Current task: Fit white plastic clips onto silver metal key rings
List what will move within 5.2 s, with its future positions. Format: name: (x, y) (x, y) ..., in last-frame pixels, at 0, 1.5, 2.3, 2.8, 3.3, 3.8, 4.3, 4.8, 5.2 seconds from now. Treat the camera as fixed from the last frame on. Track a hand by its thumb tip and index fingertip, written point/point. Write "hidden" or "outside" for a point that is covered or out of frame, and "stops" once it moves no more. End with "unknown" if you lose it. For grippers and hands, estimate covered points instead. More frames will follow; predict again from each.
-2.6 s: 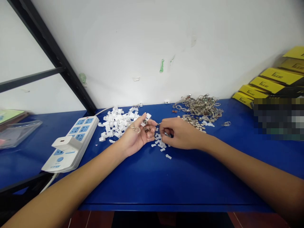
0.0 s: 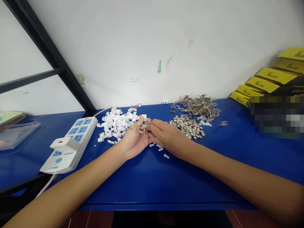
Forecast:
silver figure-eight key ring: hidden (140, 129) (137, 127) (140, 131) (150, 146) (152, 142) (155, 144) (153, 146) (151, 143)
white plastic clip: hidden (144, 119) (144, 118) (146, 116) (153, 121) (152, 123) (153, 123) (154, 124) (155, 121)
right hand: (151, 132)/(147, 132) (154, 132)/(148, 132) (157, 128)/(153, 132) (185, 116)/(188, 119) (177, 115)/(184, 120) (158, 127)/(159, 128) (159, 130)/(158, 130) (157, 131)/(157, 133) (157, 127)/(158, 130)

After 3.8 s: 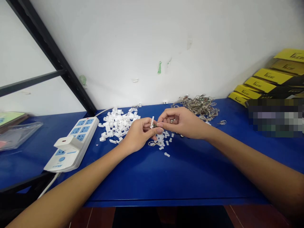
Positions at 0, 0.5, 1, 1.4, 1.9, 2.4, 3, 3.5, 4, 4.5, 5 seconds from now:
silver figure-eight key ring: (152, 141) (155, 143) (154, 145) (152, 142) (152, 142) (153, 143) (154, 145) (154, 145) (158, 127) (198, 93) hidden
white plastic clip: (152, 122) (153, 123) (155, 123) (156, 121) (156, 121) (156, 121) (156, 122) (157, 122) (155, 120) (141, 107) hidden
left hand: (165, 130)/(161, 129) (165, 133)/(159, 127) (166, 135)/(159, 127) (165, 129)/(159, 123) (164, 129)/(160, 122) (165, 131)/(160, 121) (166, 132)/(162, 125) (166, 132)/(162, 123) (164, 128)/(161, 126) (148, 110)/(141, 117) (133, 117)/(125, 121)
right hand: (158, 126)/(160, 127) (159, 129)/(159, 129) (158, 130)/(157, 132) (157, 126)/(159, 129) (158, 126)/(160, 131) (158, 127)/(159, 131) (159, 128)/(161, 132) (160, 129)/(161, 132) (160, 123)/(164, 127) (197, 89)/(201, 93) (209, 92)/(208, 93)

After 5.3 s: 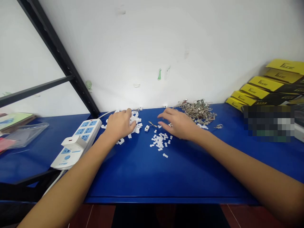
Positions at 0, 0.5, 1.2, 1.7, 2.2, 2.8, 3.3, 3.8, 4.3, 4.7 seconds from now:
silver figure-eight key ring: (152, 124) (154, 123) (155, 121) (157, 116) (151, 114) (154, 118) (155, 120) (156, 117) stops
white plastic clip: (147, 128) (147, 128) (150, 122) (151, 123) (152, 123) (156, 127) (158, 130) stops
left hand: (135, 120)/(130, 116) (141, 120)/(139, 121) (150, 116)/(150, 130) (153, 118)/(157, 126) (154, 118)/(156, 124) (159, 123)/(160, 129) (161, 128)/(161, 131) (158, 124)/(161, 129) (159, 126)/(162, 130) (159, 127)/(161, 130)
right hand: (161, 122)/(159, 118) (151, 133)/(145, 126) (156, 122)/(154, 119) (159, 122)/(152, 120) (159, 124)/(152, 120) (158, 121)/(157, 123) (155, 124)/(155, 124) (157, 119)/(156, 124) (157, 120)/(157, 126) (156, 119)/(158, 127)

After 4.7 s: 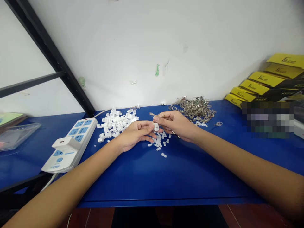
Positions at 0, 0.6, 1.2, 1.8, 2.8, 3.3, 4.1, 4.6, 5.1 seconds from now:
silver figure-eight key ring: (154, 115) (154, 116) (154, 115) (153, 118) (159, 117) (162, 116) (157, 124) stops
white plastic clip: (156, 127) (157, 127) (156, 125) (155, 124) (153, 121) (153, 117) (150, 119) stops
left hand: (157, 125)/(159, 129) (158, 127)/(159, 131) (157, 126)/(158, 127) (159, 128)/(156, 123) (152, 124)/(155, 118) (152, 121)/(149, 113) (152, 118)/(157, 123) (152, 119)/(156, 126) (154, 121)/(155, 129)
right hand: (154, 118)/(156, 126) (154, 118)/(156, 126) (155, 116)/(153, 123) (153, 119)/(157, 125) (153, 122)/(153, 124) (156, 118)/(154, 117) (160, 120)/(152, 121) (156, 124)/(151, 122) (155, 123)/(152, 123)

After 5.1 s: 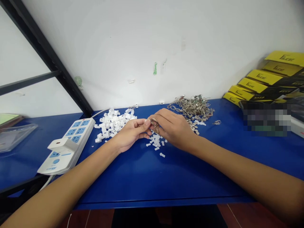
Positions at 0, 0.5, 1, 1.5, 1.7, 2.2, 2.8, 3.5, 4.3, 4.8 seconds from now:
silver figure-eight key ring: (154, 124) (152, 123) (152, 124) (154, 125) (151, 131) (149, 132) (148, 133) (155, 126) (155, 127) (156, 129)
white plastic clip: (148, 120) (147, 120) (146, 120) (147, 122) (148, 125) (147, 129) (148, 122) (147, 121) (147, 123) (148, 123)
left hand: (152, 121)/(154, 129) (151, 122)/(150, 130) (151, 122)/(151, 130) (151, 124)/(152, 131) (151, 128)/(153, 134) (150, 134)/(152, 136) (149, 122)/(148, 131) (152, 123)/(152, 130) (151, 125)/(153, 129) (153, 127)/(151, 129)
right hand: (153, 123)/(151, 123) (158, 120)/(151, 123) (155, 123)/(152, 123) (157, 121)/(150, 121) (153, 125)/(145, 121) (151, 129)/(148, 134) (150, 128)/(148, 118) (154, 125)/(153, 123) (155, 125)/(150, 122) (154, 125)/(152, 123)

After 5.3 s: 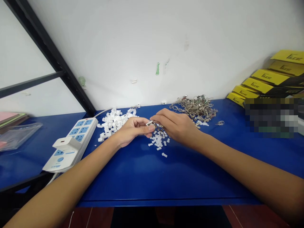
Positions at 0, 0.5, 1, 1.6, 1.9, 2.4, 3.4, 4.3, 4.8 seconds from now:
silver figure-eight key ring: (158, 128) (155, 130) (157, 131) (161, 134) (161, 134) (161, 134) (165, 124) stops
left hand: (156, 129)/(154, 130) (158, 137)/(149, 136) (156, 129)/(157, 128) (157, 130)/(156, 134) (157, 131)/(156, 134) (158, 130)/(157, 134) (158, 128)/(154, 129) (158, 130)/(157, 129) (158, 129)/(150, 136)
right hand: (160, 121)/(152, 121) (155, 123)/(153, 127) (155, 124)/(154, 124) (151, 126)/(154, 125) (150, 126)/(154, 125) (150, 127)/(155, 128) (155, 124)/(159, 129) (154, 127)/(159, 131) (153, 128)/(156, 128)

